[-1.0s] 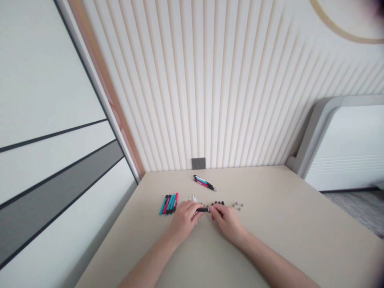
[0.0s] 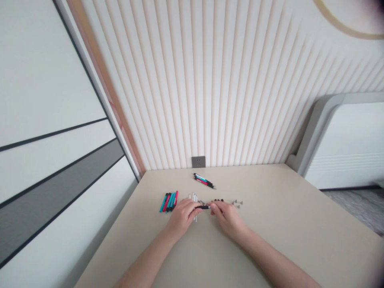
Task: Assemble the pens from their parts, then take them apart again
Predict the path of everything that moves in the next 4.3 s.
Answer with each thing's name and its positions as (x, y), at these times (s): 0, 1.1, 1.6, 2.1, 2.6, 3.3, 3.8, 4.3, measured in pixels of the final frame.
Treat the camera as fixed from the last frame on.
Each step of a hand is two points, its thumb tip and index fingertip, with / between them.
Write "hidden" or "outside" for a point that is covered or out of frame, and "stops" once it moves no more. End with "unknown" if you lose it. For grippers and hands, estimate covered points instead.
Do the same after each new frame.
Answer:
black pen grip: (205, 207) (201, 205) (203, 208) (208, 209) (228, 203) (227, 205) stops
bunch of colored pen barrels: (169, 202) (169, 202) (169, 202) (169, 202) (169, 202) (169, 202) (164, 206) (162, 208)
left hand: (201, 210)/(202, 209) (198, 208)/(202, 206) (201, 210)/(204, 208) (202, 211)/(206, 205) (160, 193)/(164, 191) (160, 196)/(164, 192) (149, 196)/(154, 191) (155, 196)/(159, 194)
right hand: (212, 206)/(209, 212) (248, 199)/(244, 197) (245, 196)/(240, 190) (213, 210)/(208, 205) (229, 204)/(227, 203) (200, 211)/(197, 203) (161, 214)/(161, 200) (160, 213)/(158, 203)

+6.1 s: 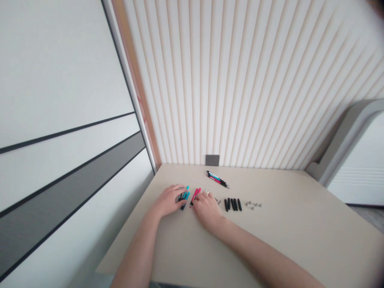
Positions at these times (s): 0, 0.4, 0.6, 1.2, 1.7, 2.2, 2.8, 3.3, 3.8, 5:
pink pen barrel: (216, 180) (216, 180) (216, 180) (216, 180) (216, 180) (216, 180) (216, 180) (216, 180) (217, 179) (207, 204)
black pen grip: hidden hidden hidden hidden hidden hidden hidden hidden (224, 184) (219, 206)
left hand: (186, 202)/(190, 192) (186, 215)/(193, 194) (188, 212)/(193, 196) (197, 210)/(201, 195) (196, 210)/(197, 194) (195, 213)/(197, 191) (188, 211)/(189, 188) (189, 210)/(190, 192) (185, 198)/(187, 189) (202, 208)/(207, 204)
right hand: (195, 206)/(194, 205) (195, 211)/(193, 212) (197, 208)/(194, 208) (201, 212)/(202, 209) (202, 207)/(203, 207) (203, 201)/(204, 204) (205, 195)/(205, 198) (228, 186)/(227, 185) (228, 187)/(228, 187) (227, 204)/(225, 213)

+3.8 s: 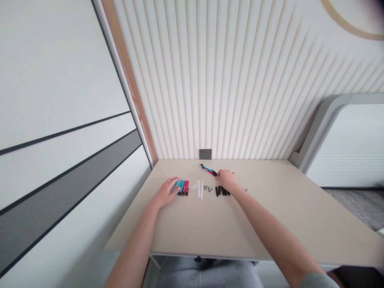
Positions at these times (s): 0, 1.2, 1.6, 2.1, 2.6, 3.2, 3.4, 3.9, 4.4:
pink pen barrel: (209, 171) (201, 193) (200, 193) (199, 189) (199, 193) (198, 191) (198, 191) (201, 193) (201, 193)
black pen grip: (215, 174) (210, 192) (211, 193) (209, 187) (210, 192) (209, 189) (209, 189) (211, 192) (211, 192)
silver pen tip: hidden hidden hidden (216, 187) (217, 187) (220, 186) (225, 181) (248, 188) (244, 191)
left hand: (180, 187)/(182, 180) (195, 194)/(199, 191) (195, 195)/(196, 192) (193, 193)/(193, 192) (193, 194)/(193, 193) stops
right hand: (219, 177)/(219, 177) (216, 190)/(215, 198) (217, 190)/(219, 200) (216, 191)/(214, 191) (217, 192)/(214, 195) (221, 188)/(219, 187) (225, 185)/(223, 182) (249, 188)/(247, 189) (247, 196)/(244, 194)

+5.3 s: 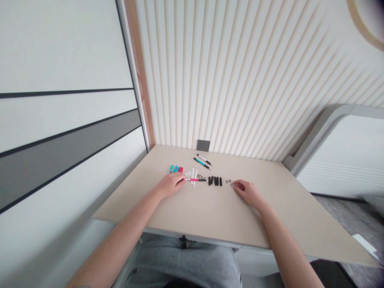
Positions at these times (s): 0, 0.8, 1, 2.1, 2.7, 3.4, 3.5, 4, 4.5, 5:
pink pen barrel: (192, 180) (196, 184) (195, 185) (197, 187) (198, 185) (198, 186) (198, 187) (198, 183) (193, 181) (192, 182)
black pen grip: (202, 180) (204, 186) (203, 188) (206, 188) (207, 187) (207, 188) (207, 188) (207, 185) (208, 191) (210, 193)
left hand: (185, 181)/(187, 181) (189, 184)/(191, 182) (188, 184)/(190, 182) (191, 187)/(190, 186) (191, 186)/(191, 185) (191, 186)/(189, 187) (190, 186)/(188, 187) (190, 184)/(190, 184) stops
right hand: (236, 187)/(233, 185) (206, 183)/(202, 182) (203, 187)/(201, 192) (204, 188)/(203, 187) (204, 189)/(203, 186) (204, 189)/(202, 190) (204, 190)/(203, 190) (206, 189)/(204, 185) (206, 190)/(204, 192) (203, 194)/(202, 190)

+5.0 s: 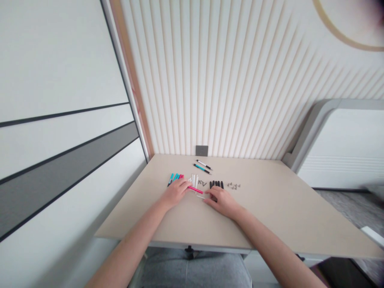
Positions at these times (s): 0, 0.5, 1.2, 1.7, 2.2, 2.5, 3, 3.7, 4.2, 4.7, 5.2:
pink pen barrel: (194, 190) (198, 195) (176, 171) (162, 172) (164, 176) (163, 176) (166, 180) stops
black pen grip: (213, 199) (211, 200) (213, 198) (214, 199) (213, 198) (213, 200) (214, 201) (214, 204) (214, 204) (212, 201) (203, 188)
white ink refill: (201, 197) (201, 196) (201, 195) (202, 196) (201, 195) (202, 195) (203, 198) (203, 198) (203, 198) (203, 197) (196, 189)
left hand: (190, 189)/(193, 187) (195, 196)/(195, 194) (173, 176)/(173, 173) (161, 175)/(161, 172) (161, 180)/(160, 181) (162, 180)/(161, 180) (163, 182)/(162, 184) (166, 183)/(166, 185) (167, 182)/(166, 184) (178, 180)/(180, 181) (192, 193)/(196, 192)
right hand: (206, 201)/(205, 197) (205, 201)/(204, 201) (207, 197)/(205, 200) (207, 198)/(205, 200) (207, 198)/(205, 201) (208, 196)/(205, 198) (204, 193)/(201, 192) (192, 180)/(189, 178) (188, 180)/(186, 180) (211, 203)/(211, 200) (204, 191)/(198, 190)

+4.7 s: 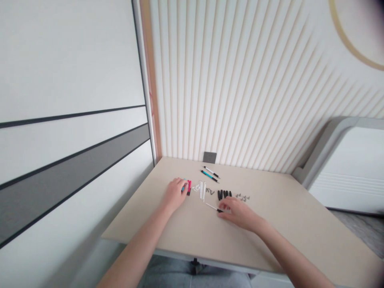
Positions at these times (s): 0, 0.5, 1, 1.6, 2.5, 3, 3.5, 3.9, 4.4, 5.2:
black pen grip: (221, 210) (212, 196) (223, 198) (221, 202) (219, 200) (218, 203) (225, 194) (225, 192) (224, 192) (239, 183)
white ink refill: (211, 206) (204, 197) (201, 186) (200, 186) hidden hidden hidden hidden hidden hidden
left hand: (187, 185)/(188, 187) (201, 200)/(205, 200) (195, 190)/(195, 195) (201, 190)/(198, 194) (205, 201)/(208, 198) (206, 200)/(209, 200) (211, 190)/(210, 192) (209, 189)/(208, 190) (218, 193)/(221, 190) (218, 200)/(224, 196)
right hand: (220, 212)/(220, 210) (214, 199)/(207, 197) (223, 197)/(217, 196) (218, 201)/(212, 200) (218, 202)/(213, 201) (218, 204)/(212, 201) (222, 195)/(219, 195) (223, 193)/(220, 193) (223, 193)/(222, 187) (237, 185)/(236, 180)

